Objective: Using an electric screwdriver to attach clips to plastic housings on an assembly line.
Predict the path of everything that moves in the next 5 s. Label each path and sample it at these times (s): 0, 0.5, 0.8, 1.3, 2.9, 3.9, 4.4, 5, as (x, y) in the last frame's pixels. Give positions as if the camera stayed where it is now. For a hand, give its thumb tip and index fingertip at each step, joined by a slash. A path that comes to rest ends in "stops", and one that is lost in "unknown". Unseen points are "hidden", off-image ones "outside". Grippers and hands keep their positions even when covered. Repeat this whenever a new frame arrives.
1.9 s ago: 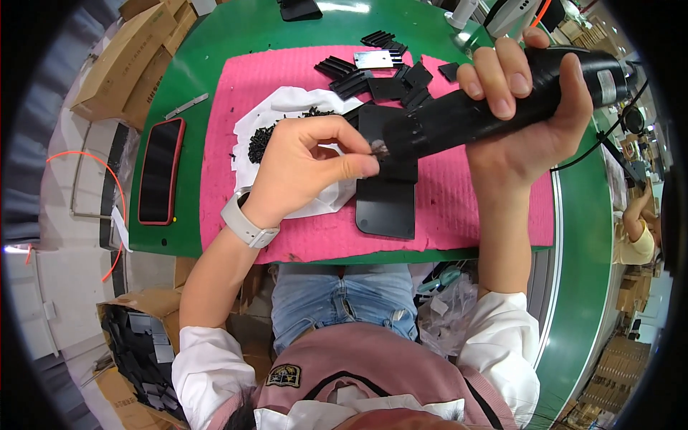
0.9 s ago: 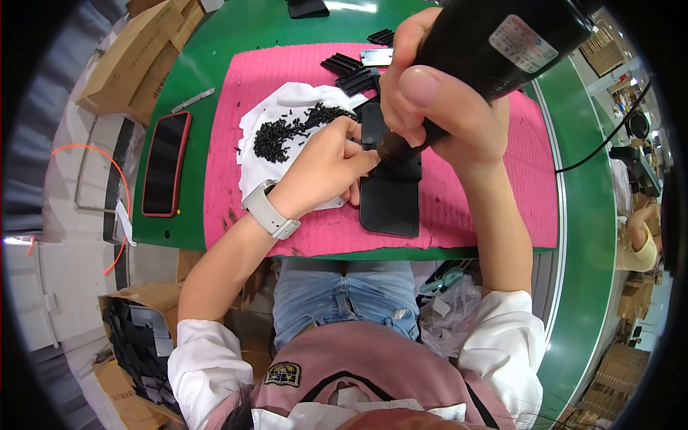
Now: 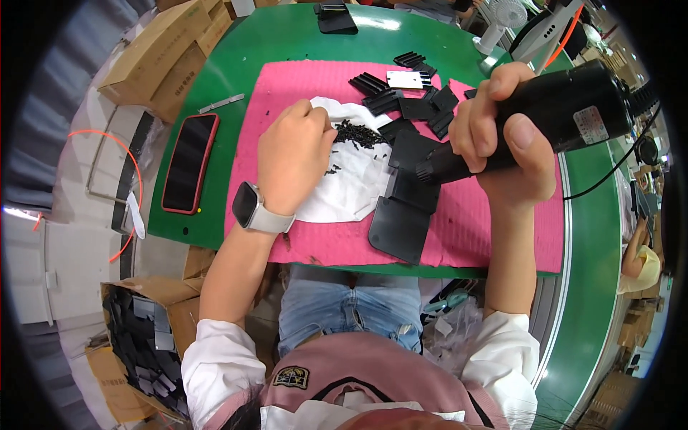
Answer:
black electric screwdriver: (532, 124) (544, 138) (544, 132) (546, 134) (529, 140) (546, 143) (553, 144) (549, 149)
black plastic housing: (409, 196) (409, 196) (409, 196) (409, 196) (409, 196) (409, 196) (409, 196) (127, 350)
left hand: (329, 131)/(321, 131) (327, 121)/(321, 118) (326, 133)/(320, 126) (327, 126)/(324, 123) (385, 180)/(384, 156) (404, 208)/(408, 174) (405, 209)/(410, 170) (140, 355)/(144, 364)
right hand: (519, 125)/(492, 82) (550, 118)/(512, 71) (546, 116)/(511, 73) (544, 109)/(506, 70) (580, 111)/(547, 81) (524, 151)/(502, 122) (475, 144)/(469, 118) (518, 101)/(537, 86)

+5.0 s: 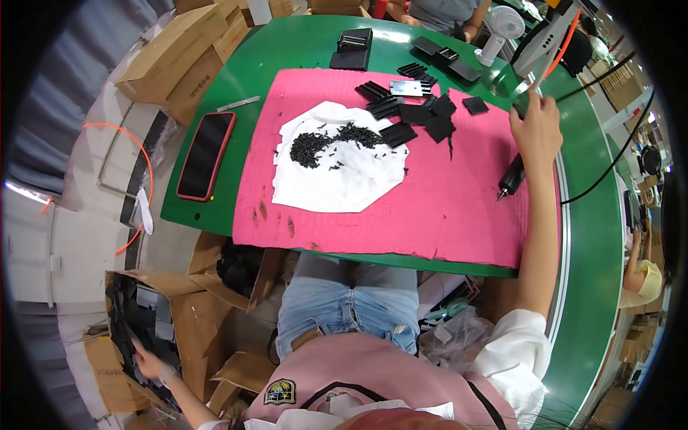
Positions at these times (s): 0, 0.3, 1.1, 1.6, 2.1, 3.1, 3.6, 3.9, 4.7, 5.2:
black electric screwdriver: (516, 170) (516, 170) (516, 170) (516, 170) (516, 170) (516, 170) (514, 150) (518, 123) (521, 143) (522, 131)
black plastic housing: (445, 59) (435, 56) (410, 42) (384, 119) (388, 128) (400, 189) stops
black plastic clip plate: hidden hidden hidden (433, 119) (424, 122) (407, 184) stops
left hand: (138, 344)/(141, 353) (160, 375)/(165, 386) (293, 124)/(285, 80) (376, 98)/(384, 96) (384, 110)/(389, 110) (318, 140)/(316, 133) (330, 130)/(332, 127) (394, 153)/(394, 163) (400, 180)/(400, 175) (388, 158)/(377, 148)
right hand: (510, 107)/(527, 92) (449, 64)/(461, 42) (410, 74)/(441, 39) (452, 123)/(434, 106) (435, 139)/(436, 118) (457, 153)/(460, 144) (506, 133)/(527, 138) (519, 101)/(510, 84) (581, 138)/(535, 92) (534, 112)/(492, 89)

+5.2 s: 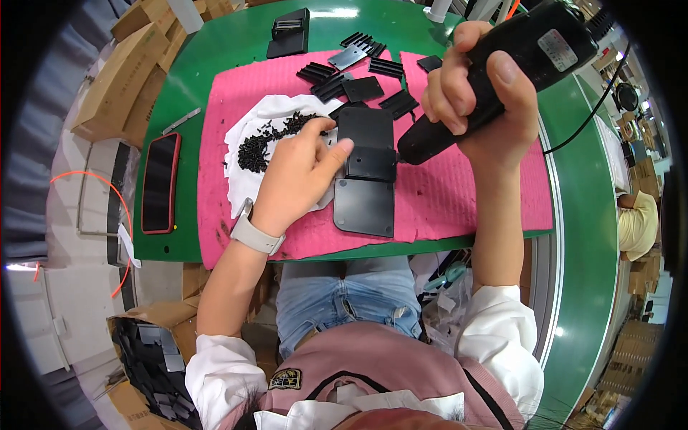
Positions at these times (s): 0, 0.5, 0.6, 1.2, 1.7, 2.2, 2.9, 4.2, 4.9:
black electric screwdriver: (500, 84) (490, 84) (488, 80) (486, 84) (517, 106) (512, 108) (492, 114) (432, 55) (480, 122)
black plastic housing: (365, 170) (365, 170) (365, 170) (365, 170) (365, 170) (365, 170) (365, 170) (365, 170) (357, 182)
black plastic clip plate: (371, 163) (371, 163) (371, 163) (371, 163) (371, 163) (371, 163) (371, 163) (371, 163) (363, 188)
left hand: (345, 140)/(332, 131) (358, 154)/(344, 144) (357, 156)/(341, 148) (356, 154)/(331, 158) (287, 129)/(279, 122) (311, 135)/(305, 128) (352, 173)/(349, 167) (353, 170)/(344, 159) (345, 170)/(326, 127)
right hand: (510, 59)/(451, 38) (489, 70)/(448, 51) (466, 80)/(432, 63) (408, 98)/(414, 86) (545, 123)/(484, 69) (570, 99)/(507, 54) (561, 109)/(492, 52) (335, 81)/(350, 77) (482, 110)/(501, 83)

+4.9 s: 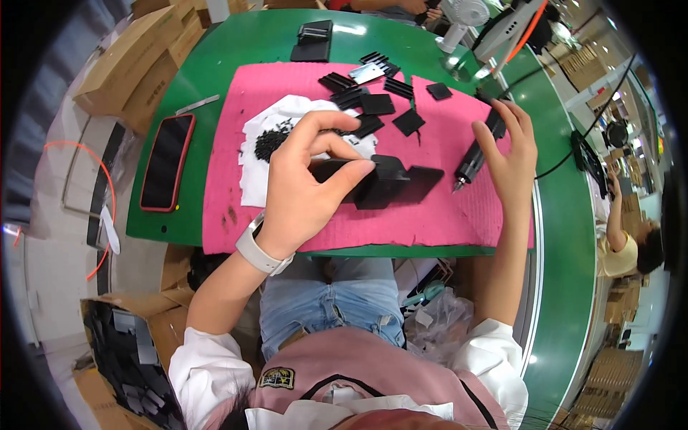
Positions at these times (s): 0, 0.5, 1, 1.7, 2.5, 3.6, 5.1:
black electric screwdriver: (479, 148) (499, 148) stops
black plastic housing: (376, 181) (339, 158) (152, 321) hidden hidden hidden hidden
black plastic housing: (313, 41) (313, 41) (313, 41) (317, 42) (267, 88) (350, 131) (356, 131)
black plastic clip plate: (409, 121) (409, 121) (409, 121) (409, 121) (409, 121) (409, 121) (414, 108)
left hand: (367, 168)/(357, 129) (335, 162)/(316, 134) (128, 321)/(133, 317) (146, 361)/(145, 359) (244, 111)/(240, 77) (340, 108)/(345, 97) (349, 104)/(348, 95)
right hand: (485, 136)/(504, 115) (355, 182)/(361, 144) (342, 194)/(340, 181) (300, 44)/(337, 20) (268, 115)/(291, 44) (392, 125)/(405, 100) (416, 120)/(412, 97)

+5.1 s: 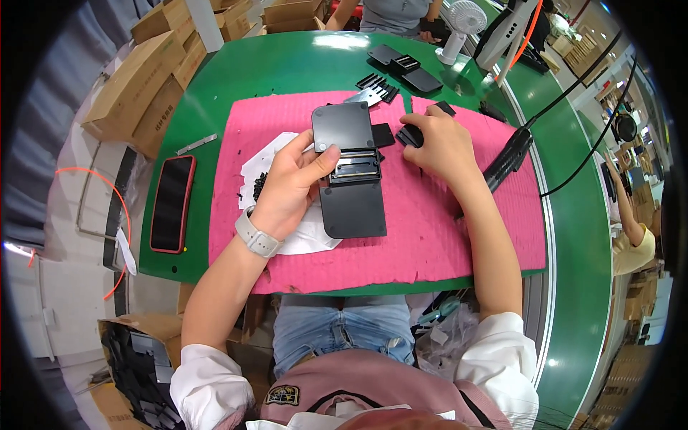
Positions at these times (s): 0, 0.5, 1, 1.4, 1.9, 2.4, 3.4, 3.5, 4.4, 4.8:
black electric screwdriver: (505, 161) (505, 161) (505, 161) (505, 161) (505, 161) (505, 161) (495, 173) (495, 173) (545, 154) (518, 195)
black plastic housing: (349, 170) (345, 169) (338, 164) (353, 189) (387, 207) (385, 212) (382, 224) stops
black plastic clip plate: (411, 135) (372, 137) (345, 154) (359, 178) (389, 202) (389, 207) (388, 218) stops
left hand: (338, 147)/(339, 132) (331, 142)/(334, 133) (324, 131)/(331, 127) (339, 149)/(339, 137) outside outside (285, 166)/(280, 164) (285, 166)/(280, 165) (360, 169)/(363, 166) (361, 186)/(374, 181)
right hand: (414, 147)/(408, 122) (392, 153)/(395, 132) (372, 172)/(372, 153) (381, 199)/(383, 177) (404, 219)/(407, 199) unknown

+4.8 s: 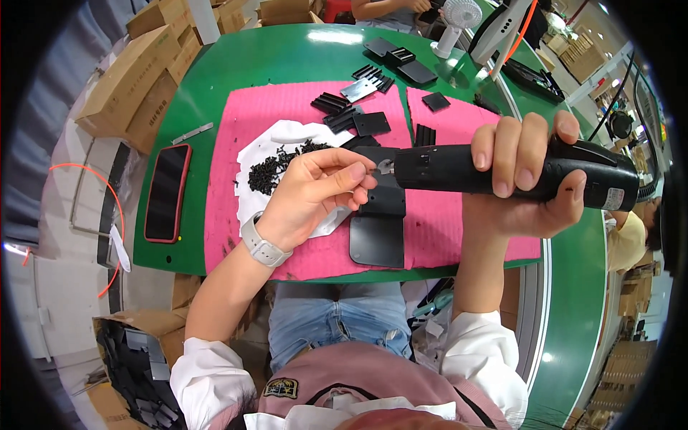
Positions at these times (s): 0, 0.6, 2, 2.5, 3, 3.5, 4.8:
black electric screwdriver: (514, 172) (501, 184) (508, 149) (486, 147) (489, 142) (495, 159) (474, 145)
left hand: (358, 168)/(370, 165) (359, 172)/(369, 166) (361, 194)/(351, 197) (367, 205)/(356, 210) (367, 204)/(356, 210) (376, 196)/(370, 199) (368, 203)/(355, 175)
right hand: (586, 179)/(577, 115) (572, 204)/(565, 131) (514, 136)/(480, 94) (483, 161)/(459, 117) (458, 145)/(448, 121) (572, 153)/(540, 112) (439, 135)/(428, 109)

